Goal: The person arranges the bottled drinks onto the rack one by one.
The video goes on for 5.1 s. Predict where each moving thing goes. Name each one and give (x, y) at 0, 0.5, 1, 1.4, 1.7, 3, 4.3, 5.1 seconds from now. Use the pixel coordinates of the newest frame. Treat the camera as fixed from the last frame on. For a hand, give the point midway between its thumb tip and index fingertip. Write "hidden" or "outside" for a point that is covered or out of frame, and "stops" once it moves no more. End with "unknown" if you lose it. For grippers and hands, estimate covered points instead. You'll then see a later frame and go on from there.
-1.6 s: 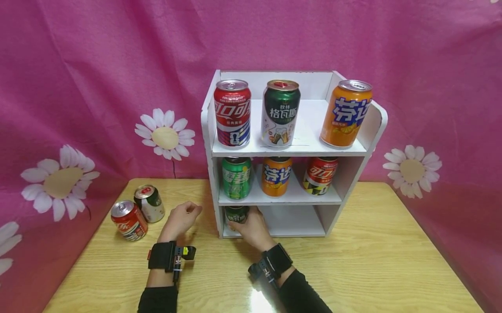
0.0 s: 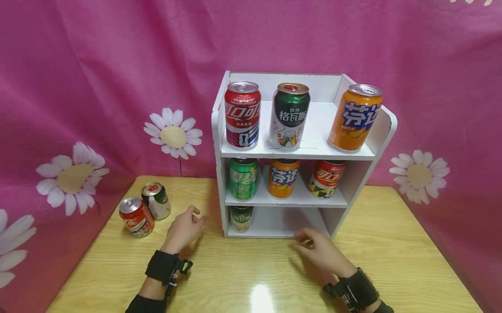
red Coca-Cola can: (136, 217) (136, 217) (136, 217) (137, 218) (136, 218) (132, 218) (192, 233) (249, 246)
left hand: (208, 213) (170, 234) (144, 224) (145, 212) (146, 208) (142, 201) (204, 219) (259, 237)
right hand: (295, 239) (318, 250) (331, 253) (344, 248) (345, 239) (343, 226) stops

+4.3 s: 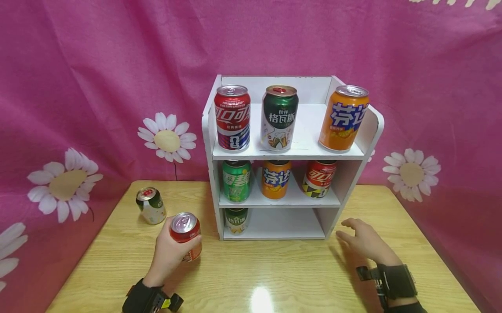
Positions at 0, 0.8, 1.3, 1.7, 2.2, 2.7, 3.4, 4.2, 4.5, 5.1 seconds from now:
red Coca-Cola can: (186, 237) (243, 248) (266, 240) (272, 230) (274, 226) (273, 222) stops
left hand: (199, 222) (254, 238) (276, 232) (281, 220) (283, 216) (281, 213) stops

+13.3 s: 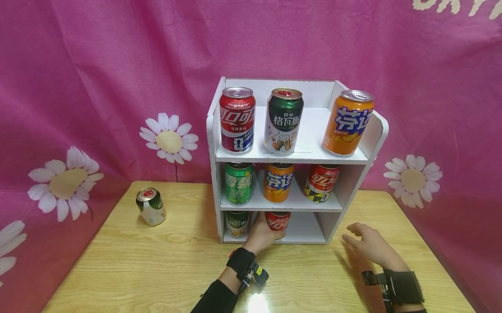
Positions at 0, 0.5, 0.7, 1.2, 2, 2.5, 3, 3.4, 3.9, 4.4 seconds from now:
left hand: (279, 215) (279, 216) (279, 216) (279, 215) (278, 215) (277, 214) (277, 216) (272, 232) (247, 259) (197, 218)

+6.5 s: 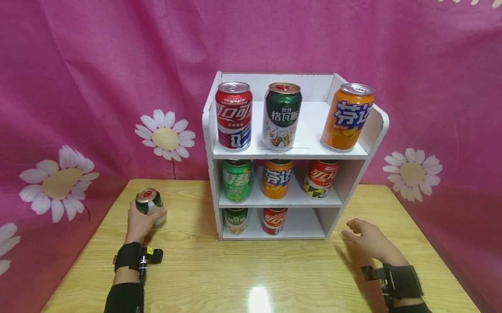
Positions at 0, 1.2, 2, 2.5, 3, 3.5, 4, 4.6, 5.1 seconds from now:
green and white kvass can: (151, 207) (168, 200) (178, 196) (188, 204) (224, 218) (276, 250) (307, 249) (315, 234) (313, 226)
left hand: (161, 200) (179, 193) (191, 189) (203, 198) (236, 215) (285, 246) (312, 247) (319, 231) (316, 222)

